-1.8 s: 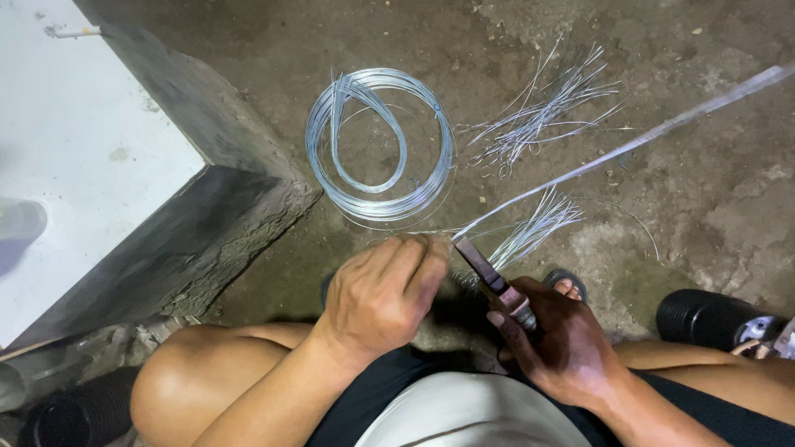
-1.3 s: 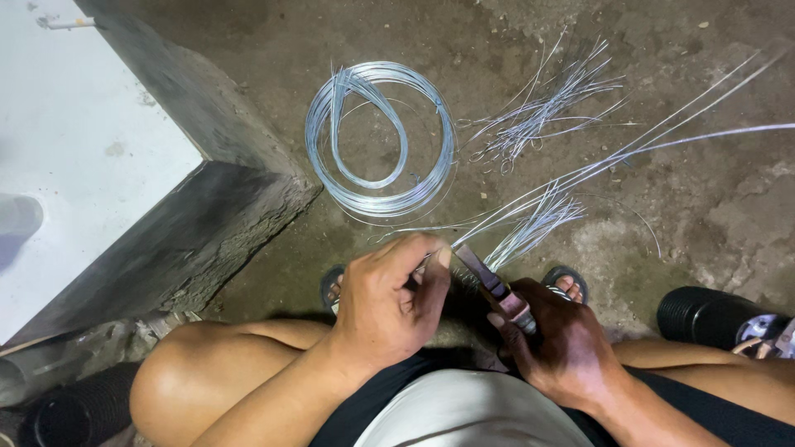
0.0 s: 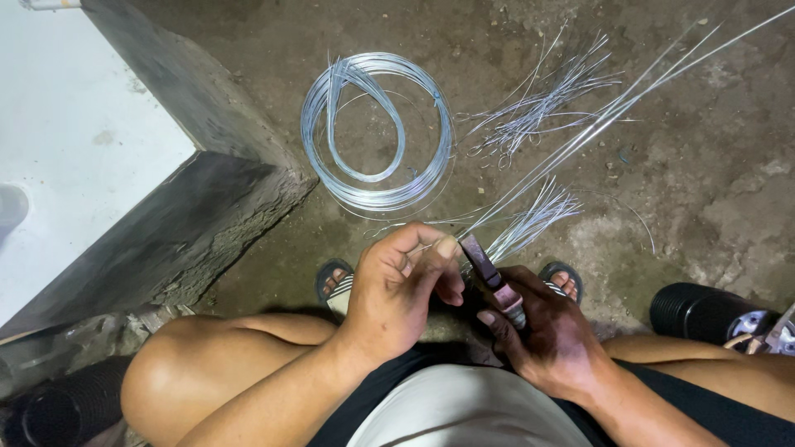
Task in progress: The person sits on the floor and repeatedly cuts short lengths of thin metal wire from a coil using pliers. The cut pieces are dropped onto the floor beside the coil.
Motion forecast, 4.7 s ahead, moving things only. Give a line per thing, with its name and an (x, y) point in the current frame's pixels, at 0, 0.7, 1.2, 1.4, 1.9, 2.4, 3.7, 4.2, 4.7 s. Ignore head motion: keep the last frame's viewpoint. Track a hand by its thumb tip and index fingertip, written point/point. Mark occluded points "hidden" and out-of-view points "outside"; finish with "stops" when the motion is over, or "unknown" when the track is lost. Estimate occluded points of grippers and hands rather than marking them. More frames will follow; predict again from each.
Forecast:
pliers with yellow and pink grips: (499, 287) (499, 287) (499, 290) (500, 291) (504, 291) (506, 288) (519, 233) (536, 227) (517, 241)
thin looped wire strands: (584, 137) (555, 134) (557, 139) (554, 143) (564, 145) (573, 139) (550, 123) (499, 156) (491, 187)
left hand: (450, 248)/(460, 257) (441, 244)/(454, 257) (436, 250)/(451, 262) (438, 252)/(453, 264) (440, 257)/(454, 274) (444, 257)/(456, 276) (465, 249)/(476, 233) (482, 262)/(491, 255) (476, 256)/(486, 256)
right hand: (486, 317)/(488, 278) (482, 319)/(477, 289) (483, 314)/(485, 281) (485, 313)/(485, 281) (499, 312)/(488, 281) (506, 297)/(492, 272) (490, 282)/(483, 269) (511, 269)/(501, 274) (495, 285)/(492, 292)

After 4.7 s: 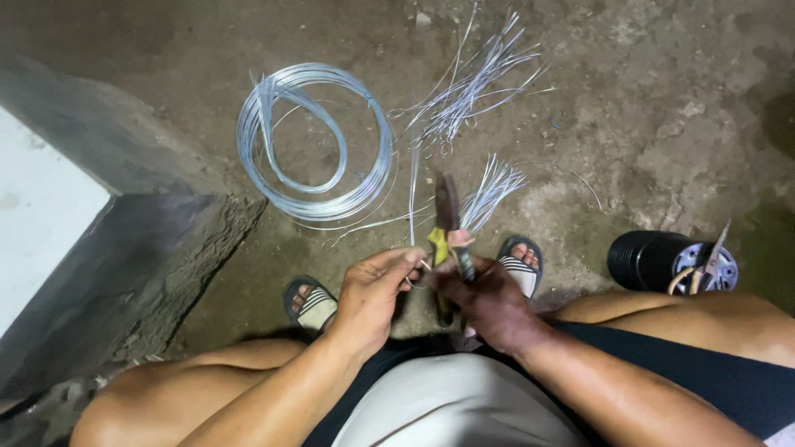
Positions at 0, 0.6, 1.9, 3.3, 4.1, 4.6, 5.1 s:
pliers with yellow and pink grips: (450, 233) (453, 247) (518, 192) (492, 193) (497, 188) (468, 218) (452, 270)
thin looped wire strands: (414, 186) (428, 178) hidden hidden hidden hidden hidden
thin looped wire strands: (388, 221) (388, 221) (388, 221) (518, 152) (506, 163) (424, 145) (439, 127)
left hand: (412, 257)/(424, 254) (413, 252)/(423, 250) (322, 232)/(321, 231) (419, 279)/(433, 277) (420, 271)/(423, 255) (386, 243)/(394, 235) (374, 253)/(368, 233)
right hand: (436, 281)/(435, 289) (431, 284)/(432, 287) (497, 231)/(488, 212) (454, 244)/(453, 235) (455, 229)/(453, 228) (455, 253)/(440, 249) (446, 302)/(445, 283)

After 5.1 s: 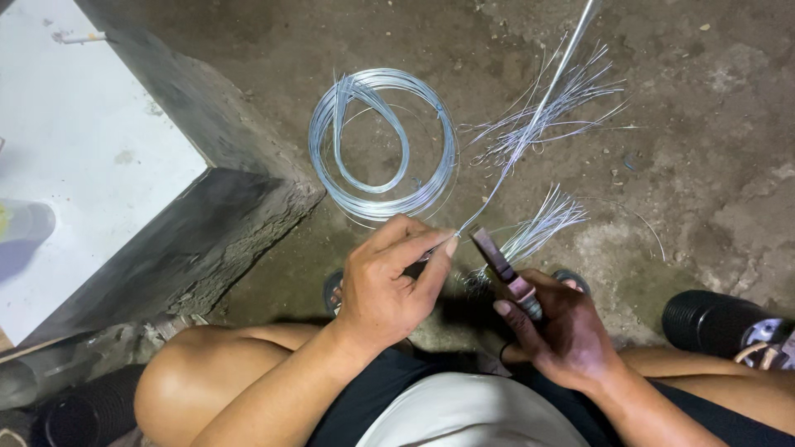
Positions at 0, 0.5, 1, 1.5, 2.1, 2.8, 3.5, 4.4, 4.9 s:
pliers with yellow and pink grips: (512, 281) (505, 285) (502, 284) (499, 284) (500, 286) (507, 298) (502, 295) (502, 287) (493, 282)
thin looped wire strands: (524, 139) (522, 142) (521, 143) (518, 145) (519, 145) (510, 177) (502, 189) (497, 202) (506, 178)
left hand: (451, 247)/(450, 227) (450, 249)/(449, 233) (448, 249)/(447, 232) (447, 248)/(445, 232) (445, 248)/(445, 234) (447, 262)/(458, 272) (446, 262)/(462, 274) (459, 270)/(447, 249) (443, 252)/(435, 239)
right hand: (501, 311)/(501, 293) (497, 313)/(503, 287) (496, 312)/(504, 287) (492, 313)/(503, 282) (490, 314)/(501, 288) (499, 319)/(505, 293) (490, 323)/(492, 294) (492, 311)/(498, 283) (486, 310)/(489, 286)

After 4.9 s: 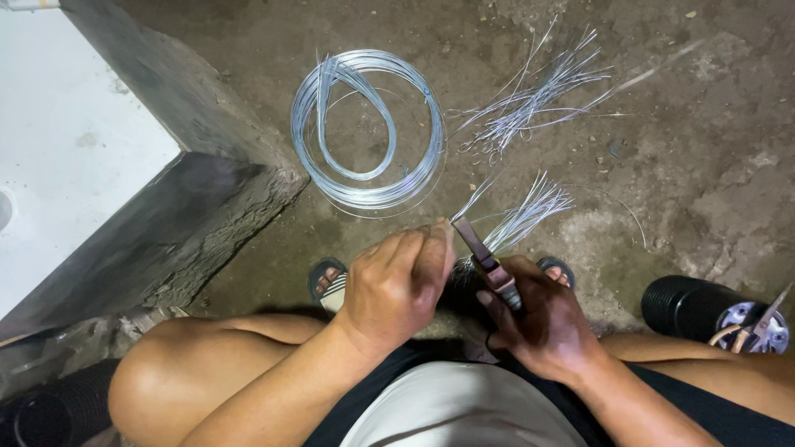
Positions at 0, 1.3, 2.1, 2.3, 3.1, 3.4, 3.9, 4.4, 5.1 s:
pliers with yellow and pink grips: (493, 269) (496, 273) (500, 278) (503, 263) (523, 236) (515, 241) (514, 240) (502, 251) (481, 281)
thin looped wire strands: (509, 164) (579, 138) (582, 145) (585, 124) (517, 155) (532, 156) (469, 169) (442, 162) (442, 254)
left hand: (446, 240)/(438, 226) (447, 238)/(448, 231) (449, 235)/(457, 240) (446, 226)/(460, 228) (484, 255)/(492, 249) (483, 258)/(492, 258) (476, 255)/(484, 257) (464, 249)/(472, 255) (422, 212)/(432, 218)
right hand: (486, 297)/(489, 274) (482, 305)/(482, 269) (485, 302)/(489, 272) (493, 298)/(487, 274) (498, 276)/(500, 281) (490, 280)/(491, 271) (488, 280)/(489, 275) (480, 292)/(483, 272) (475, 318)/(476, 284)

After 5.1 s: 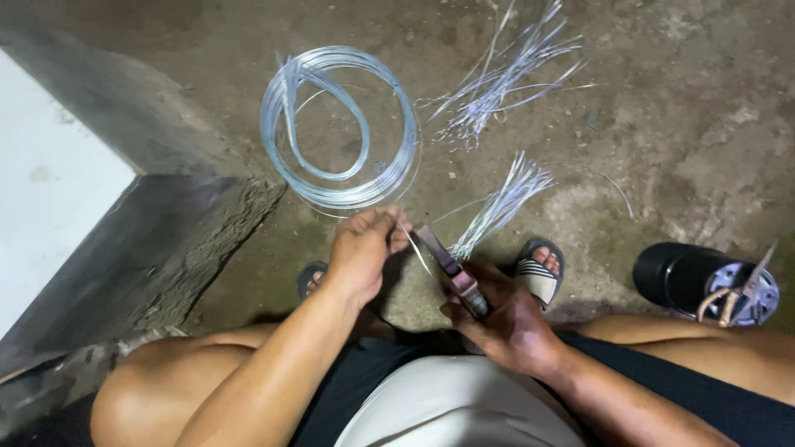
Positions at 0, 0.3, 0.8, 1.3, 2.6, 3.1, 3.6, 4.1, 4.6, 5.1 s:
pliers with yellow and pink grips: (457, 276) (489, 255) (493, 237) (494, 239) (433, 295) (449, 277) (473, 231) (486, 228) (499, 203) (495, 203)
thin looped wire strands: (417, 252) (416, 214) (421, 171) (423, 171) hidden hidden hidden hidden hidden hidden
thin looped wire strands: (460, 209) (460, 209) (460, 209) (460, 209) (460, 209) (460, 209) (468, 205) (462, 174) (448, 103) (412, 123)
left hand: (393, 211)/(403, 217) (370, 177)/(383, 179) (448, 245)/(461, 245) (444, 246)/(452, 243) (416, 221)/(415, 217) (419, 221)/(417, 221) (409, 239)/(404, 231) (368, 208)/(367, 204) (436, 237)/(448, 226) (427, 246)/(443, 234)
right hand: (454, 314)/(452, 279) (470, 296)/(473, 273) (471, 284)/(475, 279) (470, 276)/(467, 268) (441, 329)/(434, 305) (448, 327)/(442, 300) (456, 268)/(452, 277) (456, 273)/(468, 274) (454, 260)/(482, 272) (456, 262)/(479, 267)

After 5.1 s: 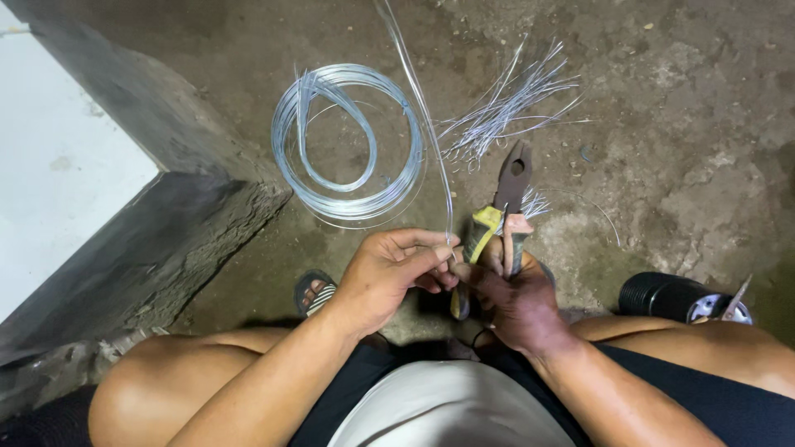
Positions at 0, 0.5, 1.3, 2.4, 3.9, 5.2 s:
pliers with yellow and pink grips: (503, 217) (500, 219) (464, 266) (474, 289) (456, 266) (463, 273)
thin looped wire strands: (434, 139) (433, 134) (453, 130) (492, 198) (458, 183) (476, 177)
left hand: (442, 252)/(456, 242) (437, 245)/(447, 233) (398, 240)/(408, 226) (403, 256)/(412, 272) (401, 242)/(398, 229) (412, 240)/(420, 240)
right hand: (465, 270)/(486, 275) (467, 267)/(482, 281) (458, 295)/(460, 270) (465, 297)/(467, 273) (454, 290)/(451, 274) (452, 301)/(445, 279)

